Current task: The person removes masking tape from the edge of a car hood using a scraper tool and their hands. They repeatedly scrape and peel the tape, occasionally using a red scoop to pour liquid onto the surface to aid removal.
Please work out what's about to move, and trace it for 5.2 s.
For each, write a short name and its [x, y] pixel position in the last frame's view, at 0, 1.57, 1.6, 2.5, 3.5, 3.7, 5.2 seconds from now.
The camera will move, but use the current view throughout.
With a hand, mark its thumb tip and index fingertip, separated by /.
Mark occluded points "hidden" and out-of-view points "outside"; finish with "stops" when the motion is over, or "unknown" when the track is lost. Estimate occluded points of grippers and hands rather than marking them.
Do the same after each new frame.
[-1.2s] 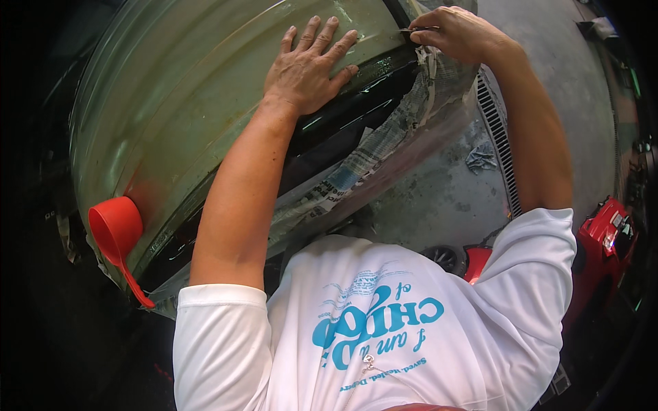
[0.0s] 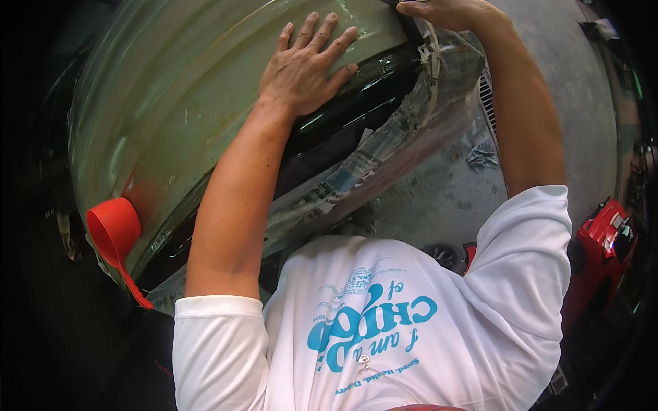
metal scraper with worn yellowish handle: [403, 4] [417, 82] [417, 83] [384, 96] [399, 95] [414, 93] [375, 61]
left hand: [352, 67]/[354, 29] [333, 67]/[332, 28] [332, 65]/[331, 26] [363, 60]/[386, 36] [265, 90]/[258, 49] [255, 118]/[242, 75] [278, 110]/[258, 62]
right hand: [405, 9]/[408, 11] [396, 87]/[409, 63] [391, 88]/[406, 66] [365, 100]/[395, 78] [379, 100]/[397, 86] [394, 105]/[403, 94] [369, 60]/[379, 60]

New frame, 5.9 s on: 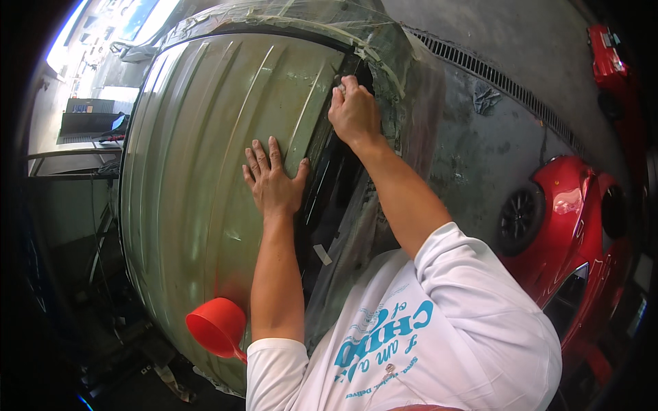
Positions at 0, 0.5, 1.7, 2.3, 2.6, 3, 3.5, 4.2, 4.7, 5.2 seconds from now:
metal scraper with worn yellowish handle: [340, 86] [352, 60] [356, 83] [359, 68] [359, 59] [358, 60] [364, 53] [362, 65] [373, 54] [350, 89]
right hand: [337, 85]/[344, 81] [345, 74]/[353, 70] [346, 79]/[352, 72] [350, 75]/[358, 70] [354, 67]/[362, 63] [354, 67]/[362, 62] [356, 57]/[365, 54] [356, 64]/[365, 58] [372, 63]/[373, 60] [349, 101]/[352, 79]

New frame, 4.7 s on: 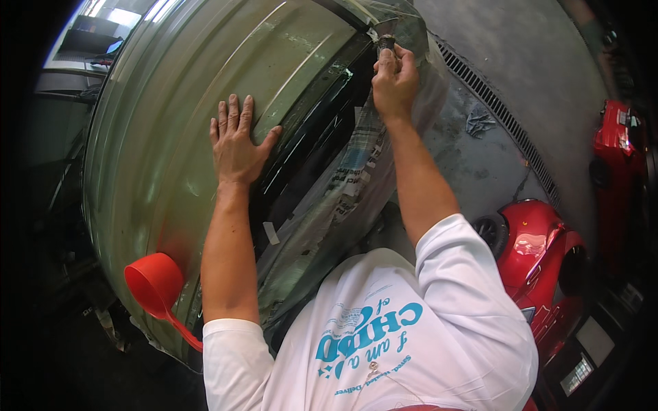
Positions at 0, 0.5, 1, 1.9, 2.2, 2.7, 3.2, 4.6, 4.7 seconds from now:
metal scraper with worn yellowish handle: [387, 43] [349, 70] [353, 71] [347, 100] [351, 182] [383, 209] [415, 231] [339, 64] [335, 66]
left hand: [274, 127]/[248, 94] [301, 81]/[273, 48] [340, 40]/[314, 7] [280, 224]/[281, 213] [313, 200]/[315, 190] [289, 186]/[289, 181] [211, 169]/[191, 159] [238, 176]/[196, 164] [238, 176]/[195, 163]
right hand: [382, 51]/[385, 49] [344, 82]/[355, 60] [348, 83]/[359, 62] [356, 113]/[354, 97] [355, 195]/[356, 173] [392, 228]/[383, 212] [411, 244]/[416, 225] [354, 68]/[358, 64] [352, 68]/[355, 65]

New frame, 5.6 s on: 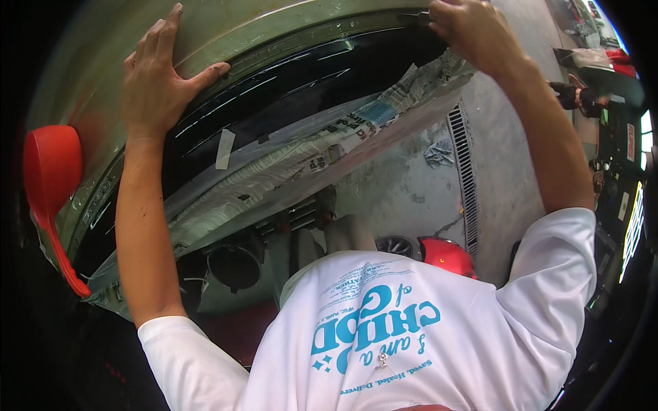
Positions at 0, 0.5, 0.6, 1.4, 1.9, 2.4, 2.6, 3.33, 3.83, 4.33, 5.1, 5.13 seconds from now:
metal scraper with worn yellowish handle: [428, 14] [425, 14] [425, 12] [425, 10] [424, 8] [436, 9] [441, 10] [435, 31] [436, 33] [426, 26] [424, 35] [425, 35]
left hand: [219, 61]/[184, 2] [222, 64]/[186, 3] [223, 65]/[186, 2] [223, 66]/outside [225, 64]/outside [230, 65]/outside [231, 62]/outside [218, 67]/[186, 5] [227, 67]/[192, 5] [235, 64]/[197, 1] [232, 69]/[197, 8] [231, 69]/[196, 7]
right hand: [438, 22]/[447, 23] [437, 23]/[448, 26] [437, 19]/[448, 21] outside [433, 14]/[449, 14] outside [451, 9]/[458, 4] [438, 33]/[444, 30] [427, 18]/[424, 27] [423, 21]/[421, 35] [412, 33]/[418, 35] [414, 32]/[423, 33]

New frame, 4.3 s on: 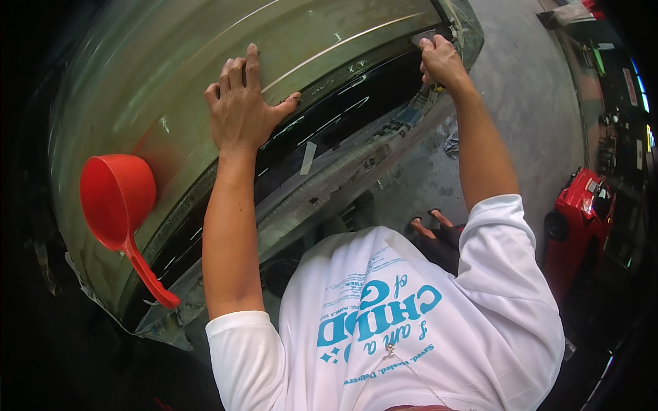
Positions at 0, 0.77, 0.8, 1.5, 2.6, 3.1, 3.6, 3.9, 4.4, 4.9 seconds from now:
metal scraper with worn yellowish handle: [425, 41] [425, 49] [425, 48] [414, 43] [416, 45] [419, 44] [385, 51] [422, 43] [378, 55] [392, 53]
right hand: [421, 38]/[422, 49] [416, 50]/[420, 49] [417, 49]/[422, 46] [411, 43]/[421, 35] [412, 45]/[421, 40] [417, 44]/[425, 41] [389, 54]/[397, 51] [416, 42]/[421, 50] [379, 55]/[390, 51] [381, 59]/[388, 58]

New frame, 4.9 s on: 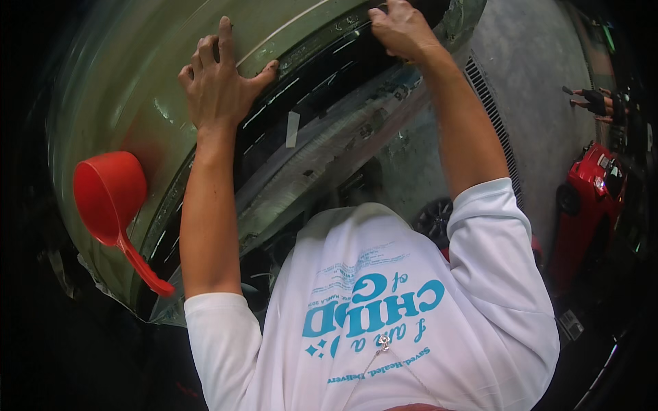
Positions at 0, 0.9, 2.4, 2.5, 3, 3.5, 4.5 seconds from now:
metal scraper with worn yellowish handle: [381, 9] [326, 28] [378, 13] [374, 13] [375, 20] [281, 60] [474, 199]
left hand: [270, 65]/[225, 19] [267, 63]/[226, 18] [270, 61]/[224, 19] [269, 63]/[221, 20] [267, 62]/[228, 16] [243, 62]/[219, 22] [298, 24]/outside
right hand: [368, 16]/[379, 16] [325, 37]/[343, 21] [368, 16]/[378, 32] [362, 17]/[375, 32] [361, 22]/[374, 33] [280, 73]/[300, 67] [481, 186]/[470, 191]

